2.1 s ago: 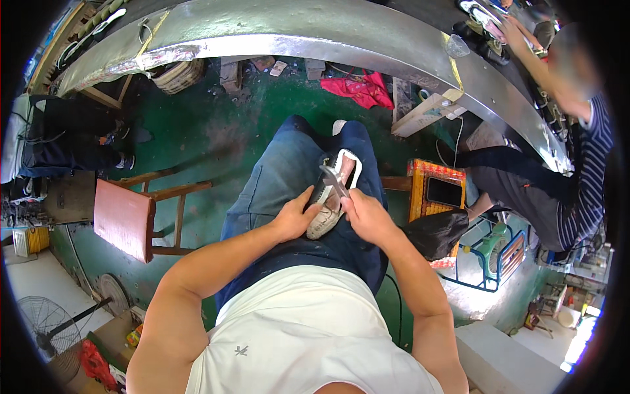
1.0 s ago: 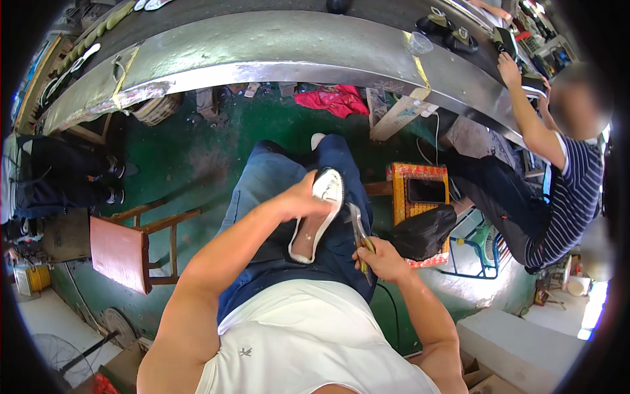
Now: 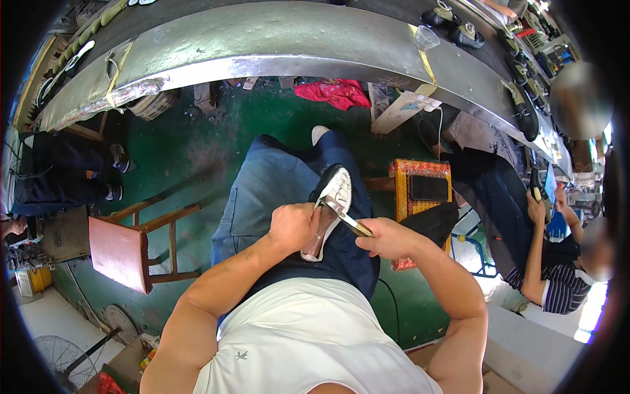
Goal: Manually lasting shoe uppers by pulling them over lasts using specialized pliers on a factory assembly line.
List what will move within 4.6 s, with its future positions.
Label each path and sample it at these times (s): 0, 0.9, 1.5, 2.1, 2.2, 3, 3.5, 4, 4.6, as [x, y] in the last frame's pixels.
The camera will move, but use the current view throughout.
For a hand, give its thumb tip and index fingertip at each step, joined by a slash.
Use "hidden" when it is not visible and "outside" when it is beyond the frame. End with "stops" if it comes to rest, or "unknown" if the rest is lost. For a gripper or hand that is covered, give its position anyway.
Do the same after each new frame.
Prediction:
metal lasting pliers: [346, 219] [334, 211] [338, 225] [353, 191] [350, 190] [345, 241] [345, 221] [328, 223] [335, 256]
black loafer with metal buckle on a last: [327, 213] [313, 216] [319, 212] stops
left hand: [317, 210]/[311, 216] [304, 191]/[313, 186] [323, 193]/[318, 183] [332, 198]/[319, 188] [331, 200]/[317, 189] [328, 211]/[313, 185] [321, 233]/[300, 195] [313, 241]/[296, 197] [297, 206]/[310, 199]
right hand: [357, 244]/[363, 242] [338, 228]/[349, 229] [337, 232]/[329, 237] [359, 201]/[357, 214] [355, 198]/[358, 212] [350, 251]/[358, 251] [349, 231]/[355, 234] [334, 242]/[344, 241] [341, 261]/[349, 259]

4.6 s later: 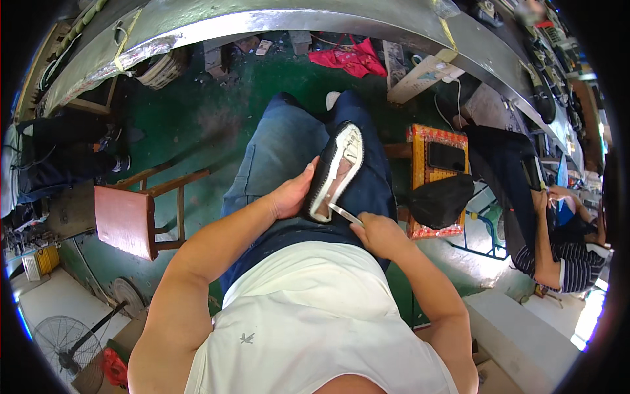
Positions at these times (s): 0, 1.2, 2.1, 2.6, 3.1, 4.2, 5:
metal lasting pliers: [349, 217] [361, 221] [362, 216] stops
black loafer with metal buckle on a last: [335, 173] [319, 126] [320, 158] [327, 169] [322, 141] [310, 3] outside
left hand: [312, 162]/[324, 159] [284, 105]/[325, 117] [305, 148]/[319, 161] [311, 149]/[328, 160] [296, 121]/[327, 134] outside/[315, 2] outside
right hand: [356, 222]/[364, 222] [367, 218]/[373, 199] [306, 207]/[322, 211] [335, 138]/[340, 132] [377, 118]/[353, 124] [404, 17]/[412, 7] [403, 20]/[412, 10]

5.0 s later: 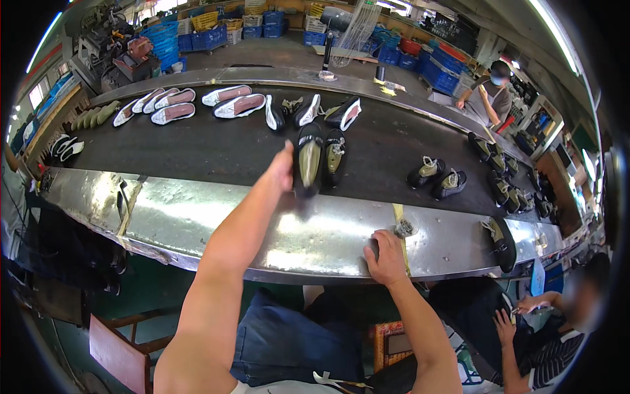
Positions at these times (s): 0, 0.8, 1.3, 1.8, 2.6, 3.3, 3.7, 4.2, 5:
metal lasting pliers: [338, 383] [338, 383] [338, 383] [332, 381] [374, 384] [368, 265] [353, 220] [350, 223] [365, 229]
left hand: [287, 141]/[307, 153] [313, 181]/[295, 164] [233, 337]/[223, 327] [227, 337]/[221, 337] [221, 376]/[214, 369] [218, 376]/[215, 384] [227, 384]/[226, 390] [220, 380]/[217, 383] [186, 233]/[194, 229]
right hand: [367, 251]/[376, 236] [365, 248]/[374, 236] [335, 341]/[343, 327] outside/[335, 386] outside [363, 295]/[362, 280] [353, 235]/[354, 223] [351, 237]/[353, 227] [356, 243]/[360, 229]

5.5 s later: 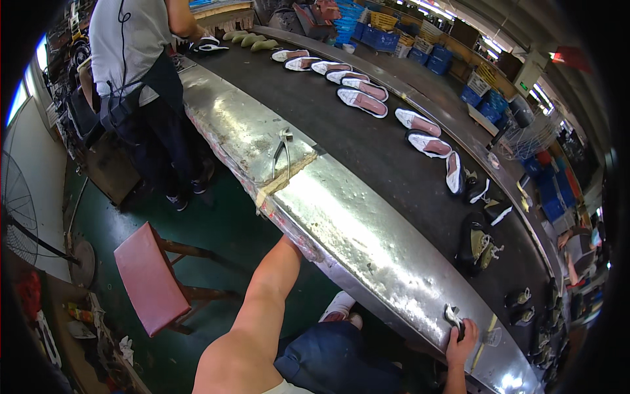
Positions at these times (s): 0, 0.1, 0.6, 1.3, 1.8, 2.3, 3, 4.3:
metal lasting pliers: [457, 322] [456, 322] [456, 324] [452, 322] [450, 315] [453, 317] [456, 322] [453, 341]
black shoe with white lining on a last: [417, 122] [417, 122] [417, 122] [417, 122] [417, 122] [417, 122] [417, 122] [432, 140]
left hand: [307, 215]/[317, 213] [306, 215]/[316, 213] [320, 235]/[330, 236] [283, 327]/[281, 325] [301, 325]/[299, 322] [311, 323]/[310, 319] [256, 337]/[243, 341] [438, 141]/[426, 140]
right hand: [455, 331]/[465, 322] [454, 331]/[465, 323] [453, 331]/[464, 323] [447, 326]/[458, 319] [447, 321]/[457, 316] [447, 320]/[458, 317] [454, 326]/[466, 319] [457, 354]/[467, 340]

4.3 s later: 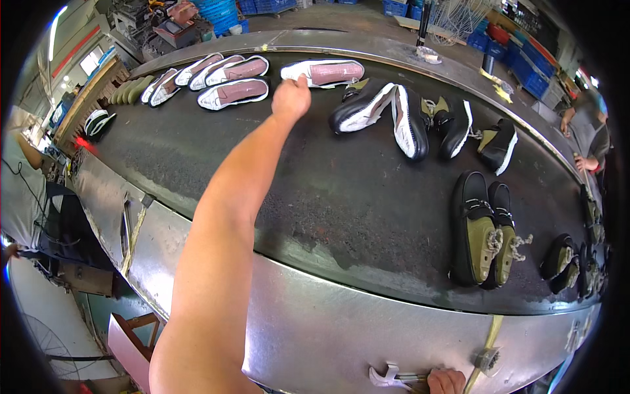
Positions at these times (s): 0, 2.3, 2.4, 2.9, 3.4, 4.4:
metal lasting pliers: [408, 379] outside outside outside outside outside
black shoe with white lining on a last: [323, 73] outside outside outside outside outside
left hand: [302, 75]/[293, 83] outside outside outside outside outside
right hand: outside/[431, 377] outside outside outside outside outside

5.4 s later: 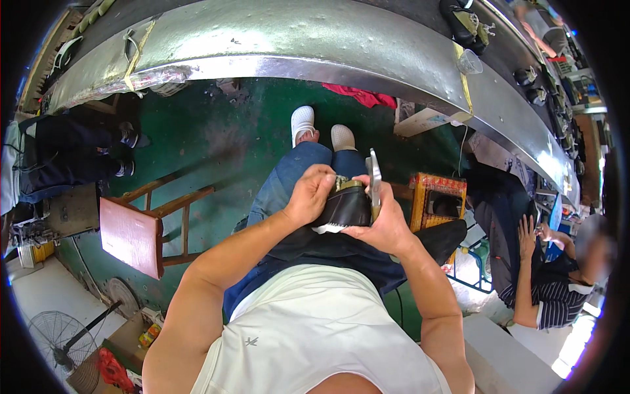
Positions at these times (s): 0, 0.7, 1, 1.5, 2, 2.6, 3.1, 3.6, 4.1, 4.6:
metal lasting pliers: [375, 187] [399, 179] [385, 178] [358, 212] [356, 239] [341, 239] [361, 224] [369, 217] [360, 202] [355, 230]
black shoe with white lining on a last: [344, 207] [345, 223] [340, 224] [326, 217] [333, 218] [333, 212] [341, 206] [348, 207] [346, 208] [343, 212]
left hand: [332, 177]/[336, 181] [331, 176]/[335, 184] [322, 206]/[330, 197] [312, 199]/[318, 207] [325, 244]/[311, 205] [307, 205]/[322, 205] [319, 206]/[318, 197] [340, 224]/[344, 200] [339, 229]/[341, 203] [332, 240]/[320, 204]
right hand: [341, 232]/[362, 181] [370, 232]/[379, 183] [357, 194]/[369, 184] [341, 234]/[350, 221] [371, 254]/[367, 234] [347, 259]/[353, 251] [367, 243]/[371, 232] [374, 237]/[379, 238] [365, 210]/[373, 215] [360, 243]/[365, 249]

